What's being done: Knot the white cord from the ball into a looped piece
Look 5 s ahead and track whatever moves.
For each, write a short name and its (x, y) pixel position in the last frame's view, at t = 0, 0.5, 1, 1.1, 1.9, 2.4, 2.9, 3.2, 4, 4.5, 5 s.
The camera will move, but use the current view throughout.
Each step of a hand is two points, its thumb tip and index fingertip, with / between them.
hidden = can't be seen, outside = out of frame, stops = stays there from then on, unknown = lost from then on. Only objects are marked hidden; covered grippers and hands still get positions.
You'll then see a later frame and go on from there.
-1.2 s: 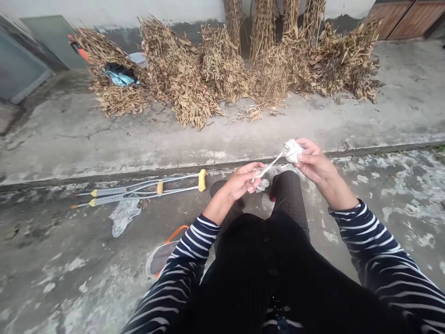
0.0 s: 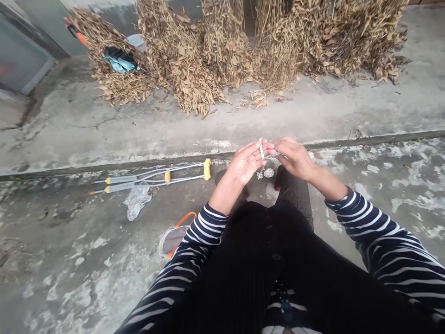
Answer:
white looped cord piece: (270, 151) (273, 164) (277, 162) (277, 160) (277, 163) (279, 173) (281, 169) (283, 162) (271, 169) (266, 167) (266, 166)
left hand: (261, 140)/(266, 143) (250, 120)/(256, 118) (273, 162)/(277, 152) (274, 164)/(278, 153) (267, 160)/(272, 160) (264, 160)/(266, 162) (261, 161)/(264, 166) (267, 171)/(266, 171) (254, 147)/(254, 149) (252, 149)/(245, 150) (265, 167)/(263, 170)
right hand: (277, 154)/(267, 155) (274, 169)/(269, 163) (282, 165)/(278, 154) (282, 166)/(277, 154) (280, 168)/(279, 155) (284, 178)/(276, 164) (288, 172)/(278, 161) (287, 165)/(279, 154) (276, 171)/(266, 155) (269, 170)/(262, 162) (270, 170)/(263, 159)

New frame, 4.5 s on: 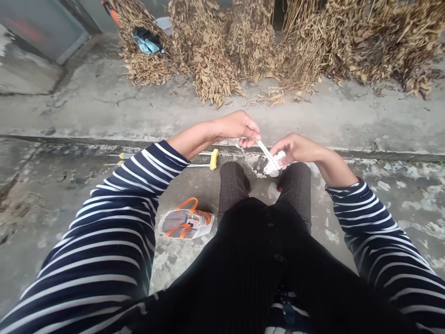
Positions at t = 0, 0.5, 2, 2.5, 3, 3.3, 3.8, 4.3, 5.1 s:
white looped cord piece: (274, 164) (274, 163) (305, 150) (286, 147) (286, 149) (281, 155) (284, 149) (310, 130) (278, 152)
left hand: (263, 144)/(255, 144) (273, 165)/(269, 167) (275, 165)/(273, 174) (283, 156)/(285, 140) (274, 153)/(279, 155) (272, 153)/(277, 150) (270, 147)/(276, 146) (276, 153)/(280, 154) (282, 148)/(281, 154)
right hand: (277, 167)/(270, 159) (278, 168)/(272, 155) (304, 154)/(305, 142) (287, 152)/(289, 141) (287, 156)/(289, 145) (284, 159)/(285, 146) (288, 153)/(289, 140) (307, 137)/(311, 126) (280, 153)/(275, 151)

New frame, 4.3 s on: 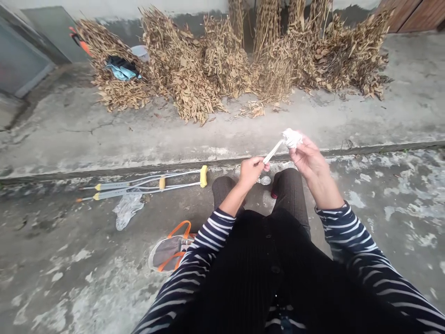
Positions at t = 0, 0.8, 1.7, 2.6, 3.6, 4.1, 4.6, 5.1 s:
white looped cord piece: (291, 138) (266, 162) (267, 169) (304, 119) (359, 90) (293, 121) (289, 131) (270, 167)
left hand: (264, 163)/(269, 163) (269, 158)/(269, 163) (261, 167)/(260, 173) (259, 179)/(257, 183) unknown
right hand: (289, 146)/(292, 135) (268, 162)/(263, 161) (275, 172)/(268, 165) (306, 123)/(301, 117) (366, 88)/(367, 76) (296, 126)/(293, 117) (292, 135)/(286, 129) (270, 172)/(270, 155)

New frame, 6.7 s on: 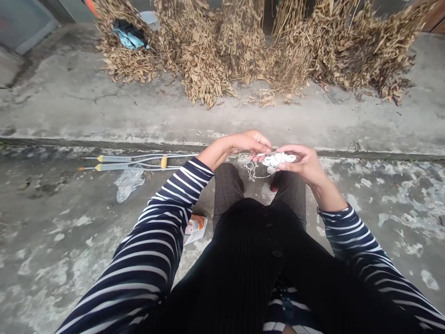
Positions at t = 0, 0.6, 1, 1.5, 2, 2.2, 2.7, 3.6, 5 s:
white looped cord piece: (277, 161) (301, 149) (308, 136) (300, 142) (294, 147) (288, 141) (280, 145) (295, 124) (285, 127)
left hand: (272, 155)/(270, 157) (228, 148)/(225, 149) (276, 122)/(276, 122) (286, 112)/(296, 121) unknown
right hand: (278, 168)/(277, 152) (298, 156)/(300, 146) (305, 147)/(307, 135) (291, 155)/(291, 145) (288, 151)/(293, 141) (288, 146)/(291, 135) (281, 151)/(284, 139) (294, 128)/(301, 119) (288, 130)/(294, 123)

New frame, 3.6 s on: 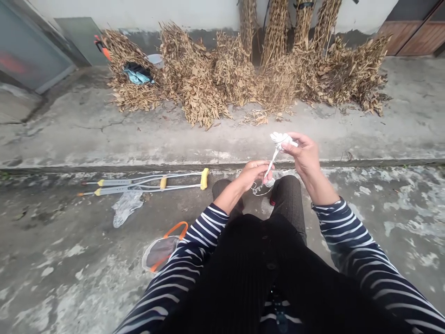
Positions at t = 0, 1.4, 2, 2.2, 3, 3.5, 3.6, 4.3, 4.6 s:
white looped cord piece: (282, 140) (274, 143) (278, 140) (293, 123) (267, 164) (264, 176) (267, 169) (268, 162) (271, 161)
left hand: (272, 166)/(274, 169) (268, 155)/(270, 154) (262, 151)/(264, 152) (260, 166)/(264, 166) (254, 146)/(261, 142) (256, 159)/(257, 162) (255, 164)/(256, 165) (268, 172)/(270, 173) (270, 175)/(272, 175)
right hand: (280, 144)/(286, 136) (274, 146)/(280, 139) (278, 144)/(280, 134) (289, 128)/(296, 119) (269, 169)/(267, 158) (267, 178)/(265, 170) (268, 171)/(267, 163) (268, 164)/(268, 158) (270, 162)/(273, 156)

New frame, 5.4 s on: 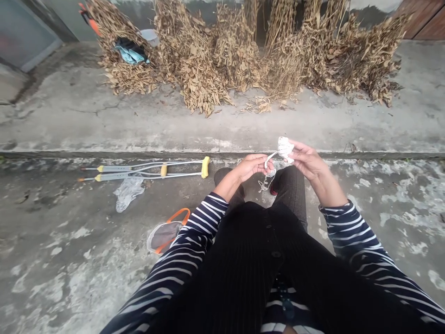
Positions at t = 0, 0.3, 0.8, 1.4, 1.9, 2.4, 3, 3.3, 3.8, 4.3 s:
white looped cord piece: (285, 148) (277, 169) (266, 177) (269, 174) (275, 166) (288, 160) (280, 174) (281, 162) (293, 133) (294, 134)
left hand: (271, 158)/(272, 163) (266, 151)/(268, 153) (264, 145)/(266, 146) (262, 144)/(258, 150) (264, 144)/(261, 146) (273, 156)/(274, 158) (266, 139)/(261, 139) (271, 137)/(269, 138) (265, 171)/(266, 173) (250, 167)/(254, 166)
right hand: (286, 156)/(284, 142) (282, 172)/(276, 160) (270, 183)/(263, 171) (274, 179)/(264, 161) (282, 170)/(270, 164) (291, 167)/(289, 154) (286, 177)/(271, 161) (290, 163)/(275, 157) (295, 140)/(291, 129) (290, 138)/(296, 130)

